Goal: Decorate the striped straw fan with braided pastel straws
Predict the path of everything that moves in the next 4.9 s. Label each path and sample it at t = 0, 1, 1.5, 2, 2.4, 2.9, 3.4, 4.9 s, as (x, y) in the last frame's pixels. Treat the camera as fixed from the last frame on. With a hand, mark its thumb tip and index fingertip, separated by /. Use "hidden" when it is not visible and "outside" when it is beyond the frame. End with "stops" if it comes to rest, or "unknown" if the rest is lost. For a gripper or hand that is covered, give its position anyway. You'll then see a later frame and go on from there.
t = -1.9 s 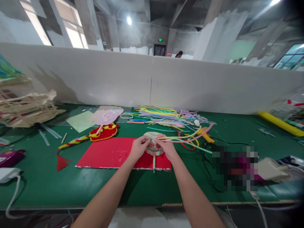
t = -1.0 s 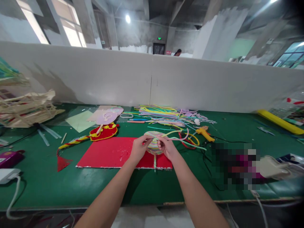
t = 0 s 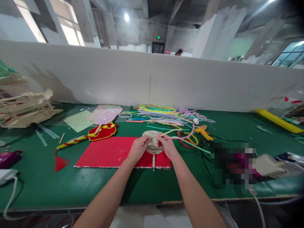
left hand: (150, 141)/(152, 140) (151, 140)/(150, 143) (151, 139)/(152, 139) (150, 141)/(153, 140) (150, 143)/(152, 143) (152, 143)/(154, 142) (151, 141)/(152, 143) (152, 142)/(151, 147)

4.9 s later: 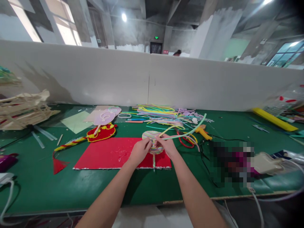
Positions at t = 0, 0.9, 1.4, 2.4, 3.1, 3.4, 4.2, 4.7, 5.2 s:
left hand: (152, 142)/(151, 148) (153, 144)/(154, 143) (152, 141)/(150, 147) (153, 144)/(154, 144) (154, 142)/(151, 146) (152, 144)/(152, 147) (151, 142)/(152, 144) (153, 144)/(152, 147) (154, 144)/(155, 142)

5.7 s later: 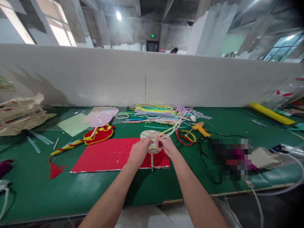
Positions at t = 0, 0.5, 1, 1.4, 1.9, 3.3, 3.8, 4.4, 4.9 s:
bunch of pink, yellow and green pastel straws: (171, 130) (171, 130) (168, 131) (167, 132) (169, 131) (172, 130) (168, 130) (164, 130) (165, 131)
right hand: (155, 136)/(157, 143) (155, 135)/(158, 140) (155, 136)/(154, 136) (154, 138)/(152, 137) (154, 136)/(153, 136) (155, 135)/(155, 133) (156, 134)/(156, 133) (160, 132)/(158, 131) (154, 136)/(154, 135)

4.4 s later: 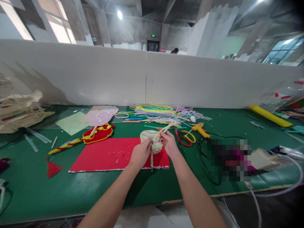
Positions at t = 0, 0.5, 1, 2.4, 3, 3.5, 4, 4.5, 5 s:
bunch of pink, yellow and green pastel straws: (164, 130) (166, 131) (171, 131) (164, 124) (175, 130) (184, 133) (177, 136) (177, 125) (168, 124)
left hand: (150, 144)/(153, 144) (150, 143)/(150, 140) (151, 142)/(150, 147) (149, 132)/(148, 138) (152, 130)/(151, 130) (152, 128)/(154, 129) (151, 133)/(151, 135) (151, 130)/(149, 136) (145, 127)/(148, 126)
right hand: (160, 132)/(159, 130) (155, 136)/(154, 135) (153, 138)/(154, 138) (175, 118)/(174, 116) (158, 126)/(159, 131) (160, 127)/(162, 130) (155, 131)/(159, 137) (158, 132)/(157, 135) (155, 124)/(159, 130)

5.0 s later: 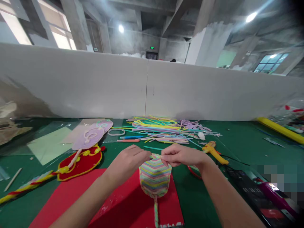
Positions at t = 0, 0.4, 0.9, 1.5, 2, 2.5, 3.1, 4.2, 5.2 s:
bunch of pink, yellow and green pastel straws: (183, 158) (185, 159) (186, 156) (186, 168) (185, 167) (188, 161) (183, 161) (184, 167) (193, 163)
left hand: (148, 160)/(152, 158) (150, 156)/(145, 165) (148, 154)/(139, 166) (149, 160)/(154, 153) (152, 164)/(155, 170) (150, 150)/(150, 165) (155, 166)/(157, 153) (151, 164)/(155, 164) (157, 168)/(157, 180)
right hand: (164, 158)/(169, 167) (164, 158)/(169, 166) (163, 157)/(162, 159) (167, 162)/(175, 172) (167, 162)/(174, 172) (166, 156)/(169, 165) (163, 160)/(169, 167) (159, 162)/(163, 173) (166, 166)/(167, 175)

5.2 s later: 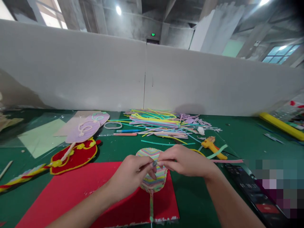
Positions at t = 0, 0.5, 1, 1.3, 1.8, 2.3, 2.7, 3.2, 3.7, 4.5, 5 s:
bunch of pink, yellow and green pastel straws: (191, 160) (196, 163) (187, 162) (182, 161) (180, 158) (178, 152) (175, 150) (175, 151) (176, 151) (175, 154) (175, 157)
left hand: (152, 165)/(153, 177) (155, 164)/(153, 176) (152, 169)/(156, 167) (149, 164)/(153, 163) (148, 159)/(147, 170) (140, 142)/(149, 147) (147, 151)/(151, 145) (144, 145)/(149, 145) (145, 145)/(149, 142) (145, 153)/(151, 142) (143, 162)/(152, 159)
right hand: (162, 163)/(163, 172) (163, 166)/(166, 176) (161, 163)/(170, 172) (159, 161)/(163, 171) (157, 160)/(154, 165) (161, 150)/(164, 157) (162, 149)/(165, 157) (158, 149)/(162, 158) (159, 149)/(162, 158) (158, 150)/(160, 159) (157, 158)/(156, 159)

